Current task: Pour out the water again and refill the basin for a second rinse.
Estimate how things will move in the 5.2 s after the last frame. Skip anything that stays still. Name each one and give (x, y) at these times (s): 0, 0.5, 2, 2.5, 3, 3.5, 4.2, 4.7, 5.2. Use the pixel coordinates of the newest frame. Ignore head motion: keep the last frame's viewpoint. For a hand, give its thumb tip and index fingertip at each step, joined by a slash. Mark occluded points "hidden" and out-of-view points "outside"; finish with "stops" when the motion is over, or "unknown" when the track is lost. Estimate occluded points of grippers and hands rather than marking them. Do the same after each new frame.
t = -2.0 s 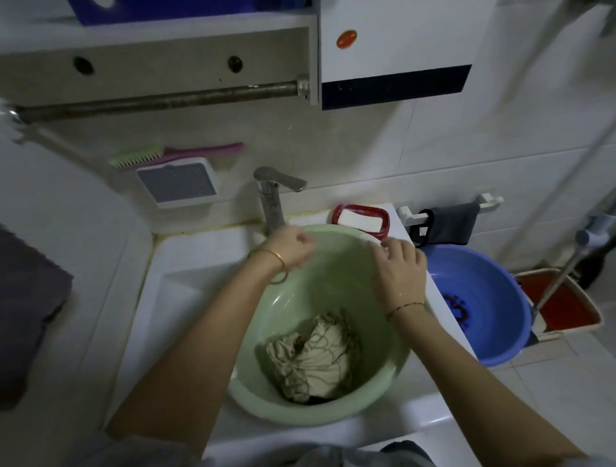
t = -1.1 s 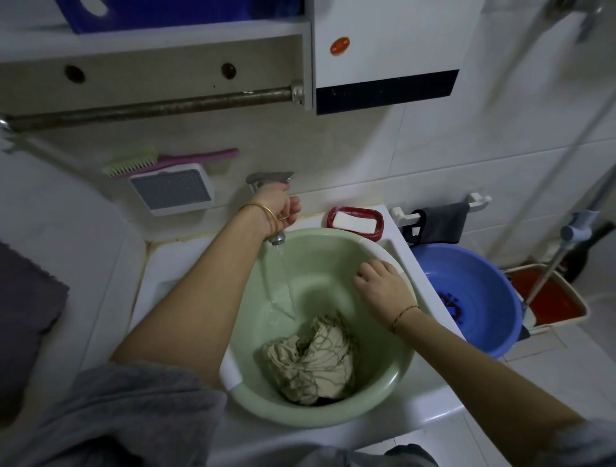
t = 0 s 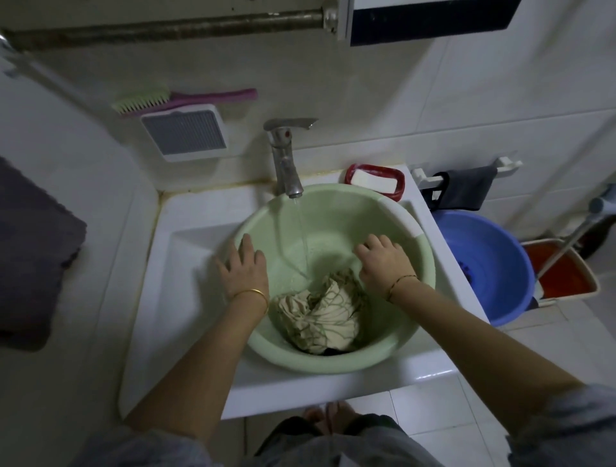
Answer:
cream patterned cloth: (322, 314) (322, 314) (331, 323) (335, 328) stops
left hand: (254, 264)/(259, 247) (273, 218)/(281, 190) (309, 293)/(300, 292) (312, 292)/(300, 299) (316, 301)/(307, 299) (323, 313)/(312, 300) stops
right hand: (366, 262)/(357, 249) (346, 265)/(339, 248) (334, 303)/(333, 299) (325, 300)/(336, 295) (327, 306)/(324, 289) (327, 312)/(320, 300) (326, 313)/(326, 301) stops

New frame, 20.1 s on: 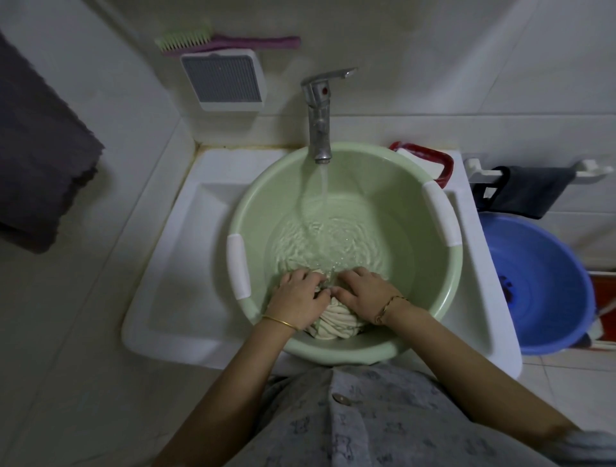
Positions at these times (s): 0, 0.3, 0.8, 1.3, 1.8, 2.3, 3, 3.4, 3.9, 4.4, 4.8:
chrome faucet lever: (328, 75) (328, 75) (328, 75) (328, 75) (328, 75) (330, 79) (337, 90) stops
cream patterned cloth: (331, 309) (331, 309) (331, 309) (328, 307) (322, 300) (326, 299) (326, 301) (333, 276) (336, 274) (328, 249) (329, 258)
left hand: (327, 292)/(322, 279) (326, 292)/(322, 279) (328, 291)/(322, 279) (313, 269)/(311, 259) (333, 152)/(333, 105) (349, 151)/(357, 116) (338, 217)/(349, 206) (318, 267)/(306, 230) (337, 273)/(316, 239) (306, 206)/(335, 219) (313, 218)/(304, 221)
right hand: (331, 289)/(340, 281) (332, 290)/(339, 279) (331, 289)/(339, 278) (337, 280)/(342, 275) (349, 260)/(352, 251) (353, 250)/(355, 239) (337, 292)/(351, 265) (372, 232)/(374, 238) (348, 270)/(355, 224) (318, 219)/(326, 231) (343, 231)/(358, 212)

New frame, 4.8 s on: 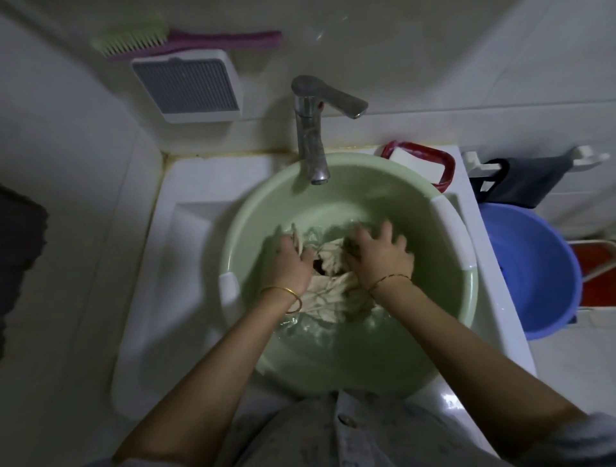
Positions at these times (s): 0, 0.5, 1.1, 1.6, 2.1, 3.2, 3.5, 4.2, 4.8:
cream patterned cloth: (332, 282) (334, 290) (333, 283) (335, 277) (330, 259) (339, 284) (335, 288) (341, 302) (333, 301)
left hand: (312, 242)/(301, 243) (328, 276)/(310, 246) (333, 233)/(339, 248) (291, 244)/(286, 220) (294, 208)/(278, 186) (314, 250)/(304, 222) (312, 294)/(309, 247) (331, 234)/(352, 238) (311, 284)/(309, 252)
right hand: (345, 251)/(358, 226) (359, 280)/(353, 245) (325, 247)/(337, 261) (376, 251)/(376, 251) (373, 214)/(378, 218) (350, 234)/(352, 207) (342, 281)/(348, 227) (326, 228)/(325, 246) (344, 272)/(338, 237)

